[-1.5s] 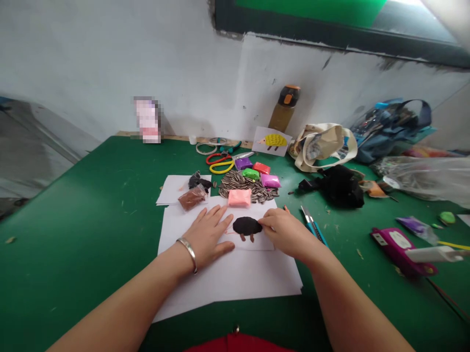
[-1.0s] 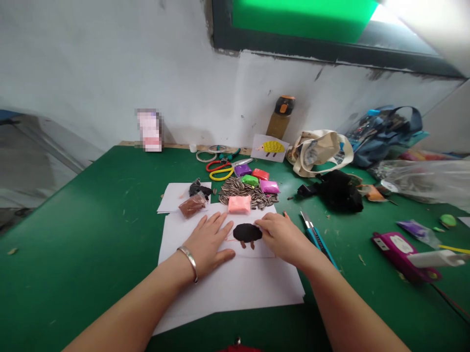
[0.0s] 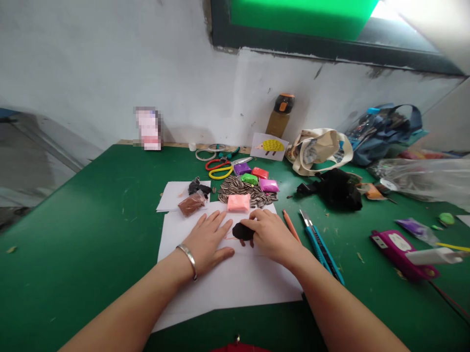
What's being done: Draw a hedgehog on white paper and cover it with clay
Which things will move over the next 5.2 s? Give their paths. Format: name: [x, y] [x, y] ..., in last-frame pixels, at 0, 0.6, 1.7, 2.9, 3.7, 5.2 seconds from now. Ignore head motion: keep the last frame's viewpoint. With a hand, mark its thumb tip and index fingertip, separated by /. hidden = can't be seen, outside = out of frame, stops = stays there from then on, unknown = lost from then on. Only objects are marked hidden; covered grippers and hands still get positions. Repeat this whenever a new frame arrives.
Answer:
right hand: [252, 232]/[242, 230] [263, 230]/[252, 230] [267, 231]/[259, 239] [265, 230]/[258, 240] [267, 231]/[257, 240] [267, 228]/[257, 232]

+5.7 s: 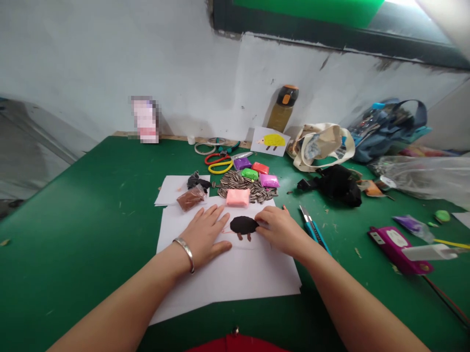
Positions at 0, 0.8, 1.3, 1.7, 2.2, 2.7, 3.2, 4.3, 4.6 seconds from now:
pink clay packet: [238, 198] [238, 198] [238, 198] [238, 198] [238, 198] [238, 198] [235, 197] [230, 199] [228, 200]
left hand: [229, 243]/[229, 217] [228, 243]/[229, 217] [227, 242]/[233, 217] [228, 243]/[234, 219] [229, 242]/[234, 218] [228, 242]/[233, 219] [228, 241]/[232, 218] [234, 204]/[236, 193] [231, 207]/[231, 198]
right hand: [260, 226]/[257, 227] [261, 223]/[254, 225] [252, 230]/[247, 233] [238, 239]/[233, 227] [237, 243]/[232, 229] [242, 240]/[235, 229] [245, 195]/[244, 193] [239, 196]/[237, 187] [241, 202]/[241, 203]

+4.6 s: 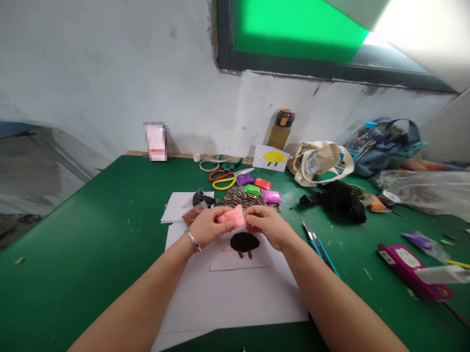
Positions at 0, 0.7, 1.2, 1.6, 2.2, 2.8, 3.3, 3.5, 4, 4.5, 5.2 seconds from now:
pink clay packet: [233, 217] [234, 221] [233, 219] [242, 217] stops
left hand: [237, 224]/[236, 215] [238, 226]/[238, 216] [235, 221]/[235, 208] [246, 230]/[248, 207] [244, 228]/[253, 212] [244, 226]/[254, 213] [244, 225]/[252, 214] [243, 223]/[249, 217] [240, 223]/[245, 227] stops
right hand: [246, 219]/[246, 220] [246, 226]/[253, 230] [247, 225]/[254, 235] [246, 217]/[251, 227] [246, 220]/[244, 227] [246, 219]/[244, 223] [246, 221]/[244, 224] [245, 223]/[242, 225] [244, 227]/[238, 230] stops

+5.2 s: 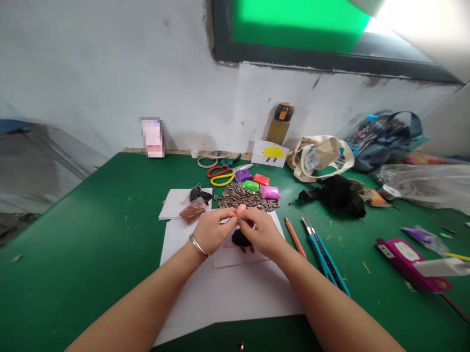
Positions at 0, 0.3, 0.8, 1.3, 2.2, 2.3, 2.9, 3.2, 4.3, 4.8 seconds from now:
left hand: [239, 217]/[244, 219] [238, 217]/[243, 221] [234, 218]/[240, 226] [239, 218]/[244, 218] [239, 219]/[246, 223] [238, 219]/[246, 223] [236, 221]/[239, 227] [234, 219]/[238, 225] [235, 227]/[233, 235] [235, 217]/[233, 230]

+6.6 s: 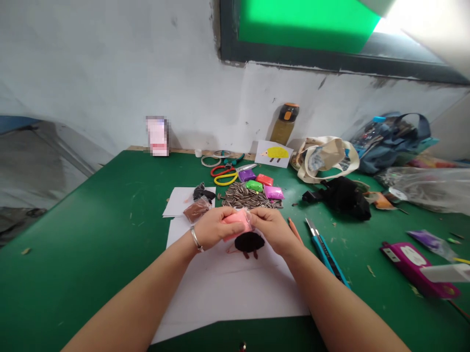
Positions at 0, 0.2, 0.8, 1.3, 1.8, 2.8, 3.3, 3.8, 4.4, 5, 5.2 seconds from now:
pink clay packet: [236, 223] [236, 223] [235, 221] [235, 220] [238, 222] [232, 216] [226, 209] [220, 204] stops
small piece of pink clay: hidden hidden hidden hidden hidden [254, 207] [255, 207] [243, 216] stops
left hand: [244, 227]/[239, 227] [243, 226]/[239, 226] [246, 227]/[239, 226] [247, 226]/[239, 227] [248, 228]/[238, 230] [240, 216]/[227, 224] [236, 212]/[233, 201] [243, 217]/[245, 221] [243, 218]/[242, 223] [243, 221]/[241, 226] [243, 217]/[242, 226]
right hand: [247, 216]/[248, 225] [247, 217]/[247, 221] [244, 223]/[242, 225] [244, 223]/[243, 227] [246, 227]/[251, 234] [255, 207]/[254, 209] [258, 206]/[255, 208] [244, 218]/[241, 219] [245, 220]/[243, 227] stops

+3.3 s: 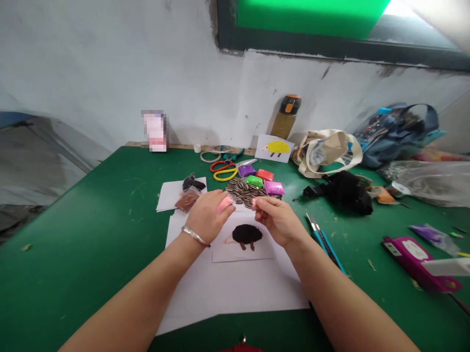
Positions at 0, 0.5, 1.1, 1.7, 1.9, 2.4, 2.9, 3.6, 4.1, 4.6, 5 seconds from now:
small piece of pink clay: [254, 202] [242, 211] [242, 214] [241, 215] [243, 215] [242, 217] [241, 220] [242, 217] [239, 222] stops
left hand: [236, 207]/[232, 196] [242, 213]/[244, 216] [242, 214]/[241, 218] [242, 216]/[241, 222] [242, 212]/[241, 221] [244, 218]/[241, 222] [245, 221]/[240, 230] [240, 211]/[238, 221] [243, 222]/[238, 230] [244, 221]/[239, 228] [243, 217]/[238, 227]
right hand: [257, 201]/[254, 203] [243, 213]/[240, 214] [244, 215]/[242, 222] [244, 215]/[242, 220] [245, 214]/[243, 220] [243, 216]/[242, 222] stops

